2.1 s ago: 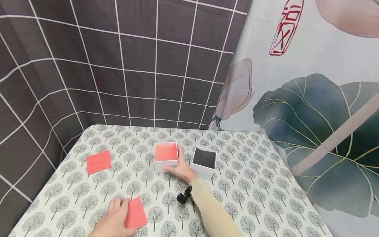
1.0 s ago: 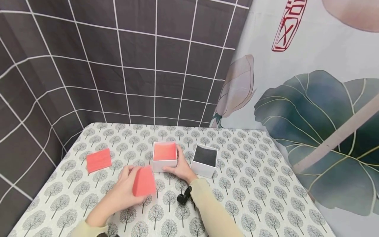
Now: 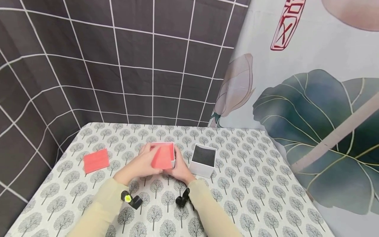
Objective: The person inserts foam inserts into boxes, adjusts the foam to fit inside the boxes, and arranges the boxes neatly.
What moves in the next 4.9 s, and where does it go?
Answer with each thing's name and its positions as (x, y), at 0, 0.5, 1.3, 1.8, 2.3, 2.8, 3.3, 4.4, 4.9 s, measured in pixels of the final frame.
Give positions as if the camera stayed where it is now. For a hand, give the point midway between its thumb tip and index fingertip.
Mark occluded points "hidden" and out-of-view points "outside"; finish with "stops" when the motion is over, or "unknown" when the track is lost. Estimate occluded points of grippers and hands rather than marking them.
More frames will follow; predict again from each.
red foam square: (162, 157) (166, 153) (165, 151) (166, 152) (168, 152) (168, 152) (160, 153) stops
left hand: (164, 157) (170, 154) (167, 153) (167, 152) (171, 153) (171, 155) (167, 153) (123, 160) (105, 159)

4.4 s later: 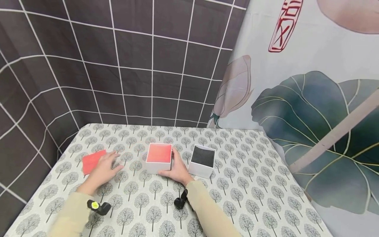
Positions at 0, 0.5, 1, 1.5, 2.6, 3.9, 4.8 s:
red foam square: (93, 161) (99, 160) (98, 161) (103, 162) (106, 159) (138, 151) (160, 152)
left hand: (123, 160) (104, 160) (97, 162) (101, 165) (104, 160) (140, 153) (162, 153)

